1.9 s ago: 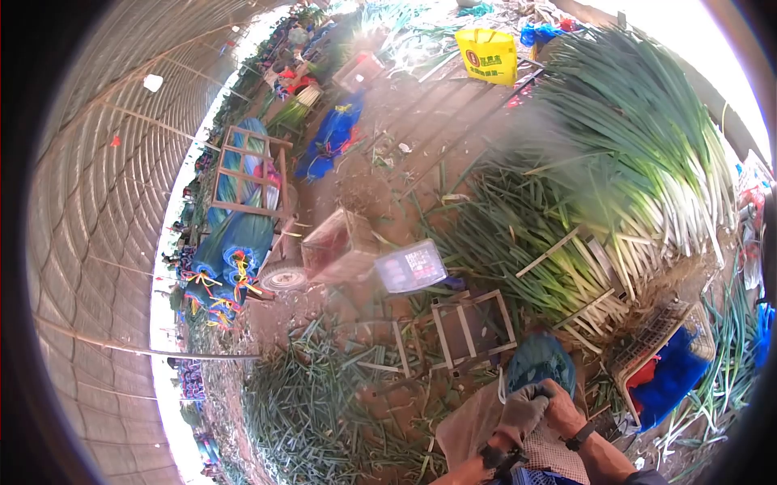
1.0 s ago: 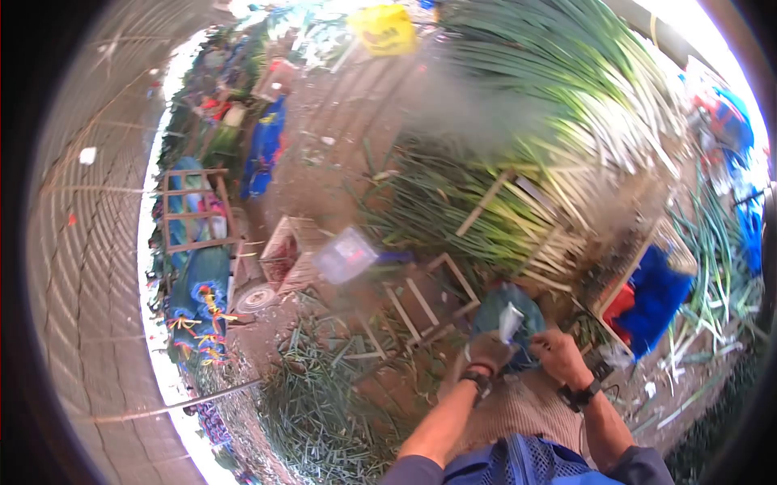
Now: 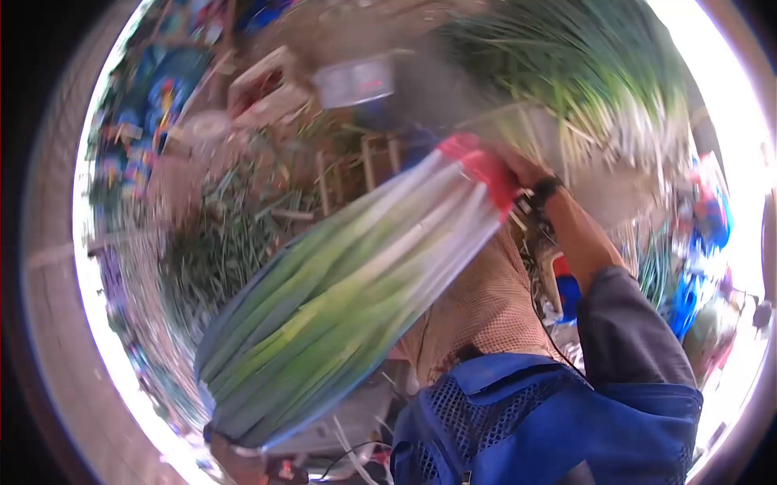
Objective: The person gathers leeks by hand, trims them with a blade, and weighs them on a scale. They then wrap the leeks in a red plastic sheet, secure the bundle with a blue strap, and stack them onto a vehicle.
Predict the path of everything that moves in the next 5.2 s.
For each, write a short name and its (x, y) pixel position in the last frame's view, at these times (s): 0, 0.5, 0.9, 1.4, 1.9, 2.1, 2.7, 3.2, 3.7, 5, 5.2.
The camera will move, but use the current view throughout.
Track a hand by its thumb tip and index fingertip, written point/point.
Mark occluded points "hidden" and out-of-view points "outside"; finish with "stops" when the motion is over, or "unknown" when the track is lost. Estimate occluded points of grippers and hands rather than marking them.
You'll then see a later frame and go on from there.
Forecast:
leek bundle in blue mesh bag with red end: (352, 291) (352, 398) (340, 419) outside outside outside outside outside outside hidden hidden
left hand: (243, 429)/(225, 415) (321, 473)/(324, 472) outside outside outside outside outside outside (458, 309)/(456, 298) (368, 246)/(368, 252) (379, 238)/(377, 236)
right hand: (489, 139)/(478, 147) (379, 237)/(385, 243) (302, 267)/(316, 272) (228, 439)/(237, 440) outside outside outside outside outside (548, 275)/(547, 277) (571, 217)/(570, 221)

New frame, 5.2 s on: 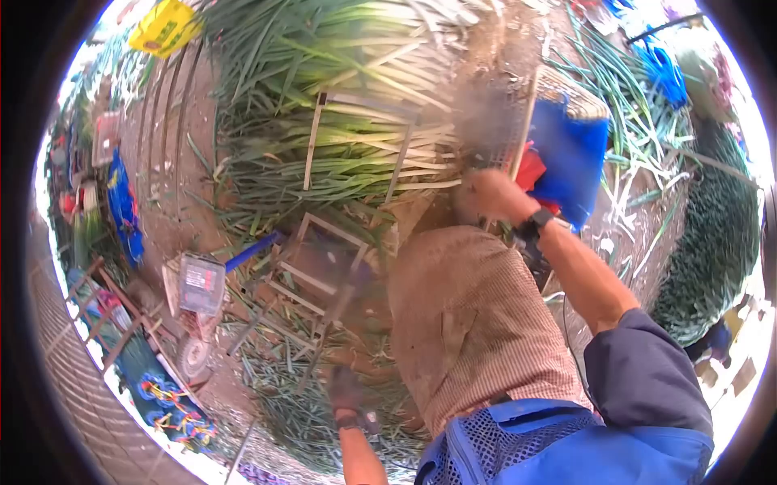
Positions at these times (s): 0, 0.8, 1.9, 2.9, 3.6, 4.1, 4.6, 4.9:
U-shaped metal rack extension with end plate: (362, 133) (366, 150) (332, 194) (336, 187) (323, 227) stops
single leek: hidden hidden hidden hidden hidden (389, 150) (412, 202) (468, 174)
left hand: (344, 369)/(343, 365) (321, 327)/(313, 326) (321, 325)/(316, 325) (320, 325)/(316, 324) (318, 325)/(311, 324) (318, 326)/(311, 328) (405, 248)/(399, 241) (431, 227)/(418, 220)
right hand: (466, 193)/(472, 192) (400, 125)/(405, 118) (358, 172)/(362, 165) (360, 169)/(359, 168) (391, 169)/(398, 159) (407, 140)/(409, 134) (457, 215)/(460, 212) (544, 187)/(543, 181)

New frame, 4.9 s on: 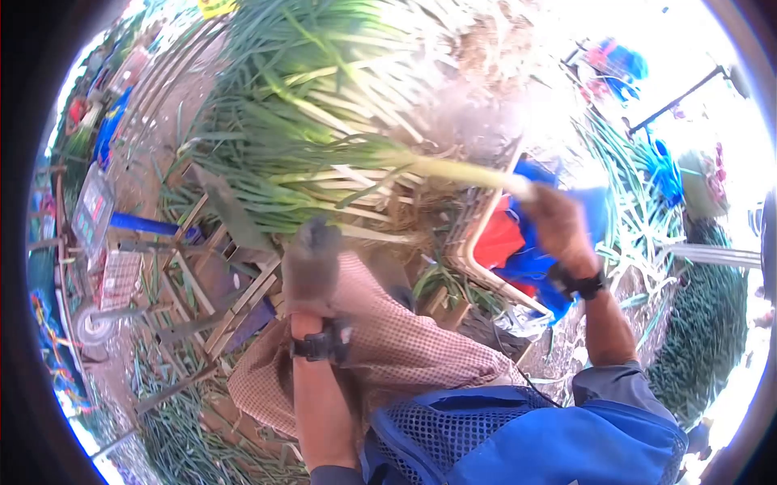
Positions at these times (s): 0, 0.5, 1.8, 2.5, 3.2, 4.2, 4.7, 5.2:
single leek: (413, 164) (649, 211) hidden hidden hidden hidden hidden hidden
red plastic sheet: (498, 236) (498, 236) (498, 236) (499, 253) (506, 237) stops
left hand: (333, 229)/(322, 220) (339, 242)/(331, 226) (331, 258)/(319, 248) (339, 247)/(328, 242) (348, 247)/(335, 242) (390, 223)/(373, 221) (387, 222)/(368, 221) (379, 227)/(366, 221)
right hand: (529, 203)/(527, 195) (647, 280)/(646, 280) (529, 256)/(529, 256) (509, 259)/(505, 250) (520, 184)/(525, 172) (525, 182)/(524, 179) (518, 181)/(528, 187) (516, 192)/(523, 200)

